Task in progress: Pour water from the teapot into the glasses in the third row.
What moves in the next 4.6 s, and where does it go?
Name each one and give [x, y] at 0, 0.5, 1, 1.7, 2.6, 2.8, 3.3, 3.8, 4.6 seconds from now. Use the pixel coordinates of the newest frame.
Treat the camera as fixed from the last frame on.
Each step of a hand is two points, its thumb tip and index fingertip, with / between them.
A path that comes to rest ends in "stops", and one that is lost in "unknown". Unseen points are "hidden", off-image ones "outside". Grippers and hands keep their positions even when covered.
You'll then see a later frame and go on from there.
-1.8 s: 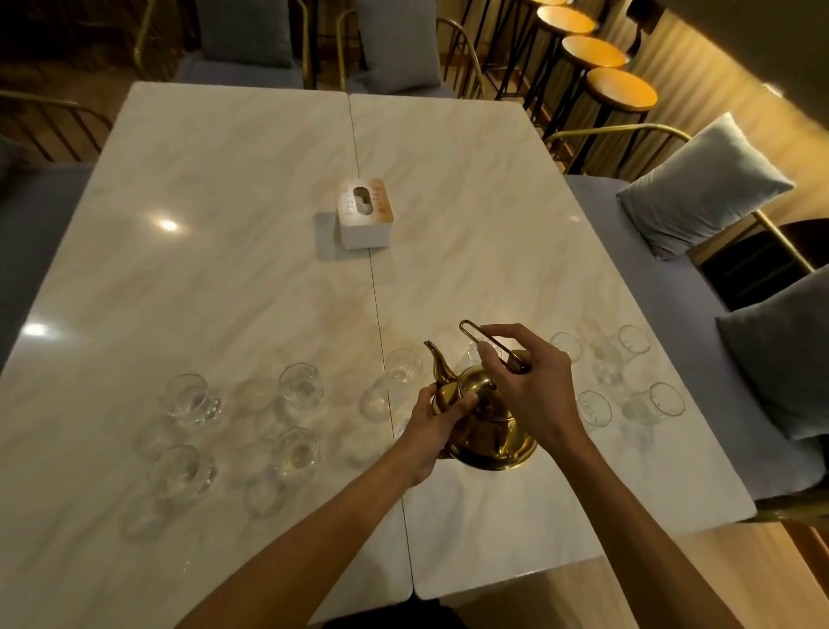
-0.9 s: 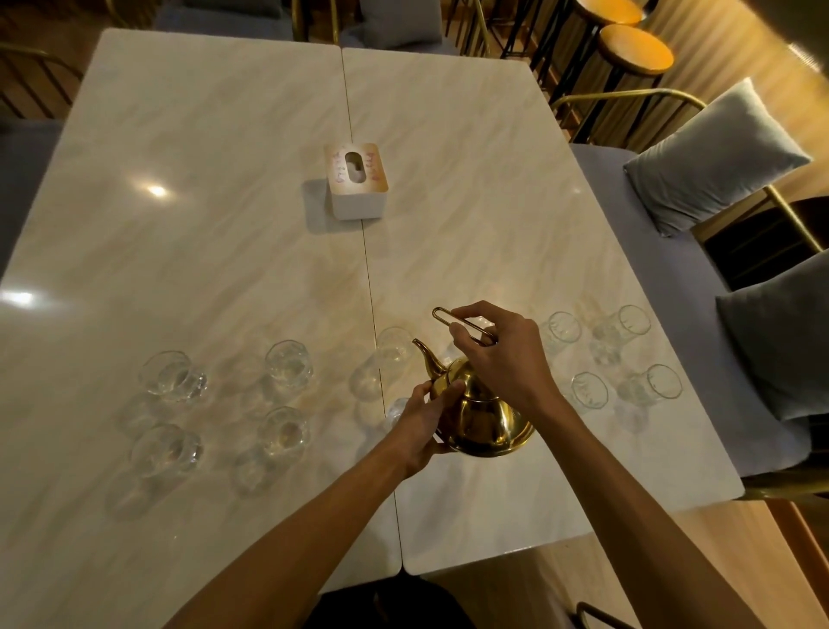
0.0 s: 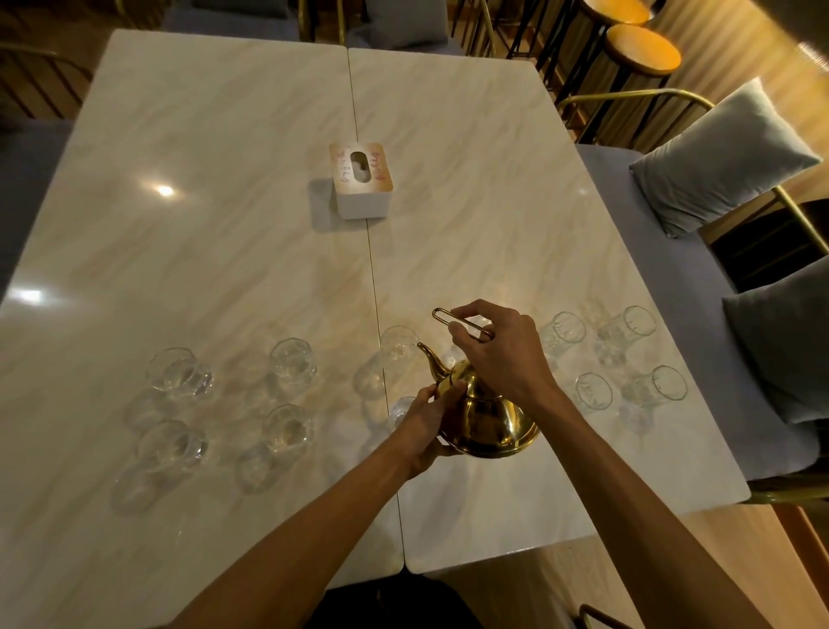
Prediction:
gold metal teapot: [487, 409] [489, 409] [488, 413] [484, 412] [475, 406] [475, 406] [495, 407] [595, 450] [657, 490]
left hand: [464, 382]/[453, 389] [464, 383]/[455, 390] [461, 386]/[460, 395] [461, 385]/[459, 398] [462, 379]/[443, 375] [461, 381]/[439, 369] [495, 384]/[457, 352] [602, 426]/[539, 383] [632, 460]/[582, 430]
right hand: [453, 321]/[454, 309] [452, 321]/[453, 309] [449, 321]/[452, 311] [444, 319]/[448, 308] [463, 318]/[463, 305] [471, 322]/[473, 305] [524, 341]/[531, 318] [642, 389]/[646, 363] [689, 428]/[694, 406]

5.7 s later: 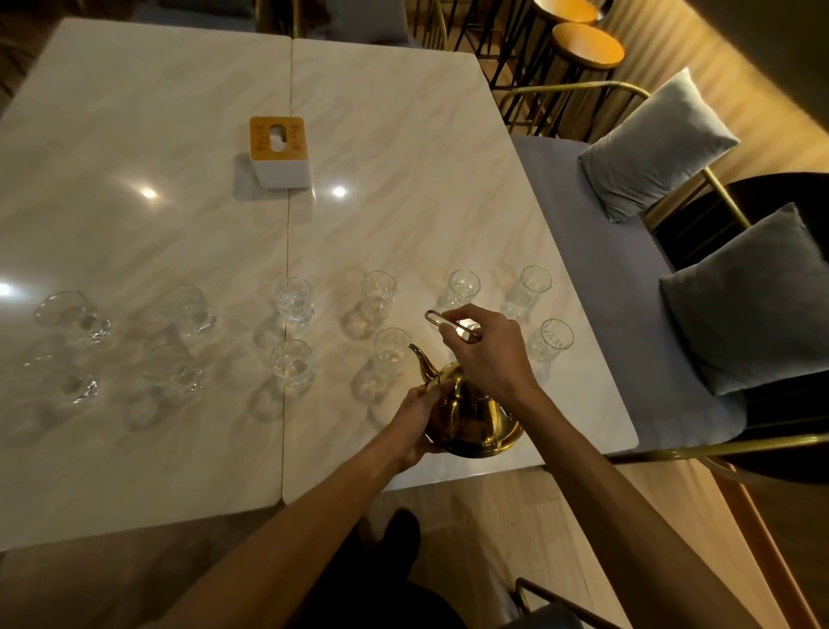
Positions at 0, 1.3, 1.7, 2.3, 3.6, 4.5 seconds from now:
gold metal teapot: [470, 410] [472, 403] [471, 402] [471, 397] [465, 398] [463, 325]
left hand: [451, 382]/[443, 387] [450, 376]/[449, 388] [449, 375]/[451, 389] [448, 371]/[456, 386] [455, 379]/[428, 370] [451, 308]/[417, 292]
right hand: [444, 323]/[447, 311] [434, 315]/[436, 305] [432, 312]/[434, 305] [428, 308]/[431, 300] [461, 328]/[470, 321] [478, 268]/[471, 233]

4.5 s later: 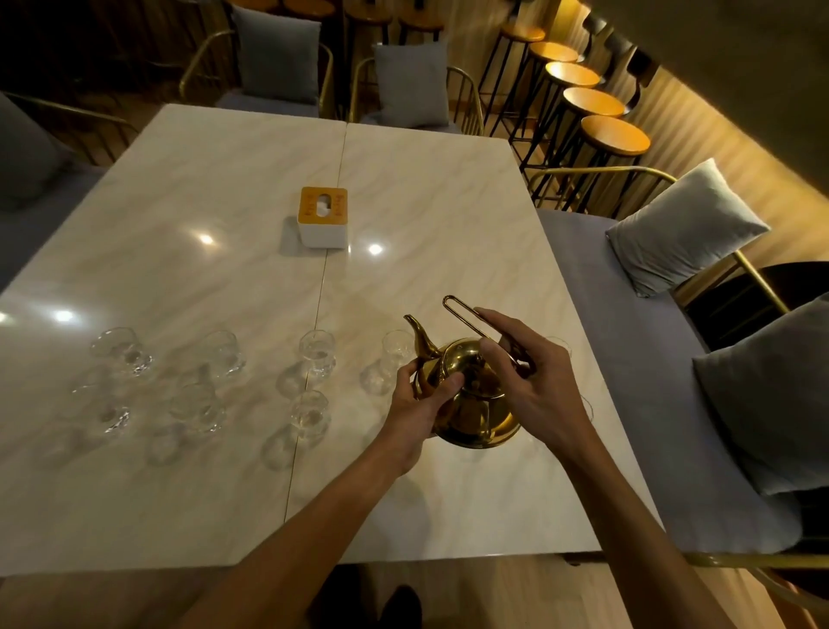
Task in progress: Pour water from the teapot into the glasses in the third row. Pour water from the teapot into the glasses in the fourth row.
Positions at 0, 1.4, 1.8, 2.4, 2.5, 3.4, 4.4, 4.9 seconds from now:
gold metal teapot: [471, 393] [452, 377] [451, 373] [455, 378] [455, 378] [454, 378] [454, 381] [454, 371]
left hand: [462, 375]/[432, 355] [441, 363]/[430, 377] [442, 351]/[440, 373] [442, 361]/[442, 381] [442, 364]/[444, 382] [441, 357]/[441, 379] [442, 364]/[433, 377] [454, 354]/[430, 350]
right hand: [487, 340]/[482, 307] [435, 304]/[441, 293] [431, 298]/[438, 289] [431, 301]/[440, 294] [431, 301]/[440, 293] [429, 300]/[438, 292] [441, 307]/[446, 297] [468, 314]/[476, 303]

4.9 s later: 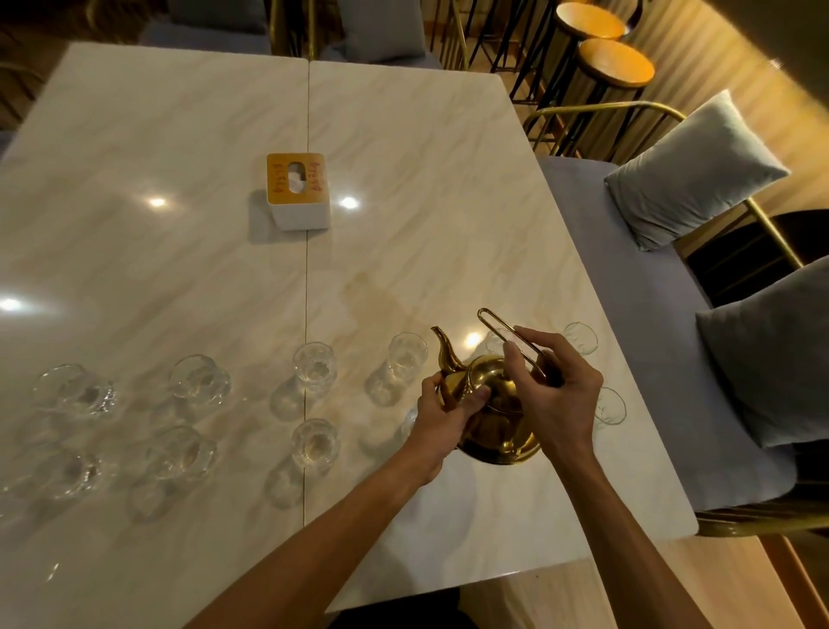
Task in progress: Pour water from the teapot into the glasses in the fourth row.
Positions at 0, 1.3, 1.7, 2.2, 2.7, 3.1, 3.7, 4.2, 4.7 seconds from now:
gold metal teapot: [494, 407] [687, 490] [667, 493] [652, 492] [647, 490] [645, 494] stops
left hand: [491, 386]/[452, 367] [665, 465]/[609, 437] [639, 463]/[596, 448] [621, 456]/[583, 453] [617, 448]/[598, 456] [611, 454]/[606, 468] [610, 458]/[618, 474] stops
right hand: [512, 344]/[520, 329] [731, 445]/[720, 415] [688, 440]/[686, 413] [653, 427]/[650, 403] [628, 415]/[623, 393] [620, 415]/[617, 397] stops

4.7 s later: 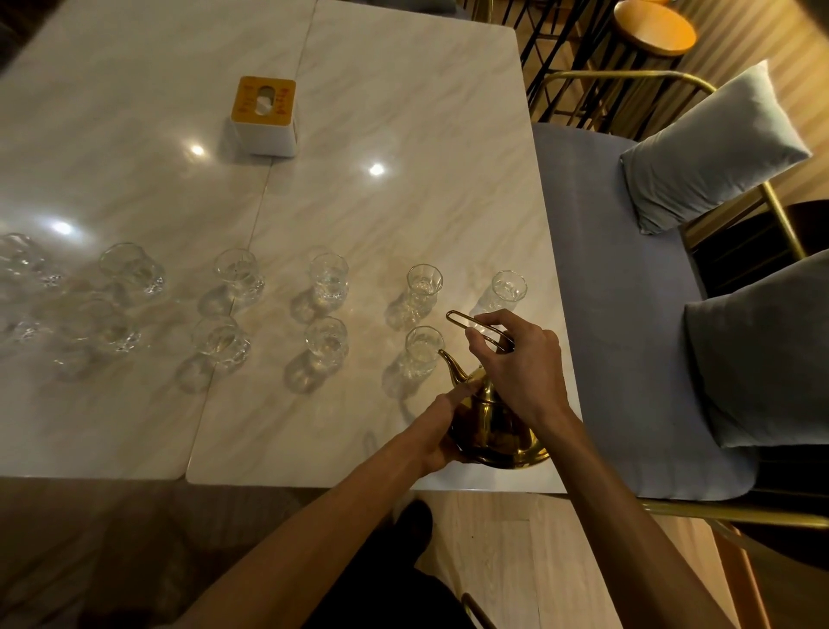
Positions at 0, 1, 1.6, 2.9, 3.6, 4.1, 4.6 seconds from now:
gold metal teapot: [497, 418] [504, 417] [508, 390] [472, 318] [477, 315] stops
left hand: [479, 381]/[491, 401] [496, 381]/[475, 386] [501, 363]/[465, 346] [470, 289]/[457, 308] [463, 294]/[468, 309] [467, 296]/[470, 319] [468, 292]/[472, 318]
right hand: [471, 328]/[478, 312] [496, 338]/[502, 317] [532, 326]/[539, 303] [468, 236]/[476, 225] [460, 227]/[469, 217] stops

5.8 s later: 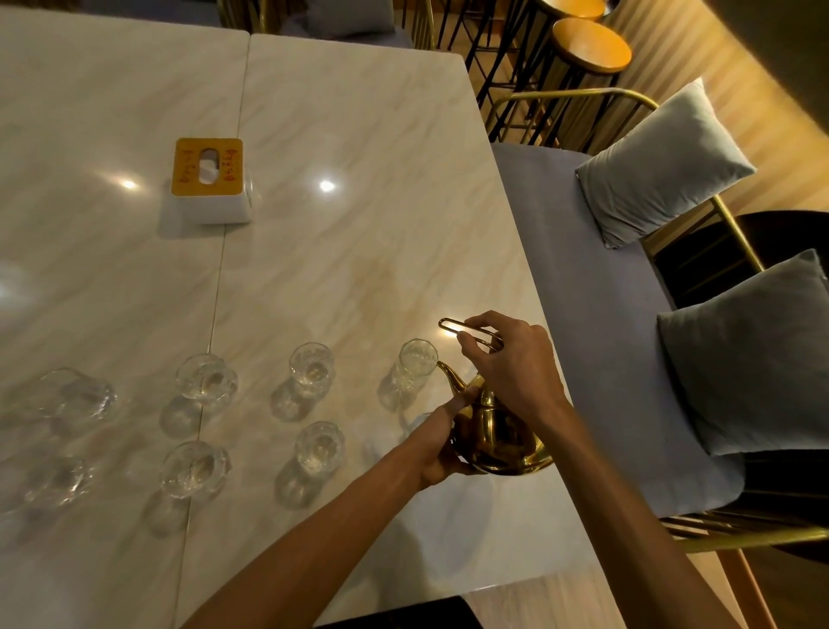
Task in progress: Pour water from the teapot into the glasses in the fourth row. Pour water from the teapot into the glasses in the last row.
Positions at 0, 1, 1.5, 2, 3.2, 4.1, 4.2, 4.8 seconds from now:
gold metal teapot: [499, 425] [551, 418] [657, 437] [694, 487] [661, 497] [670, 501] [672, 504] [683, 502]
left hand: [474, 391]/[480, 407] [561, 399]/[498, 363] [667, 422]/[576, 378] [696, 473]/[606, 432] [638, 464]/[603, 466] [637, 469]/[629, 471] [642, 472]/[632, 471] [649, 468]/[645, 472]
right hand: [461, 328]/[469, 312] [605, 362]/[603, 356] [729, 392]/[717, 380] [732, 450]/[728, 430] [633, 427]/[627, 407] [622, 426]/[616, 403] [624, 426]/[616, 403] [630, 417]/[623, 396]

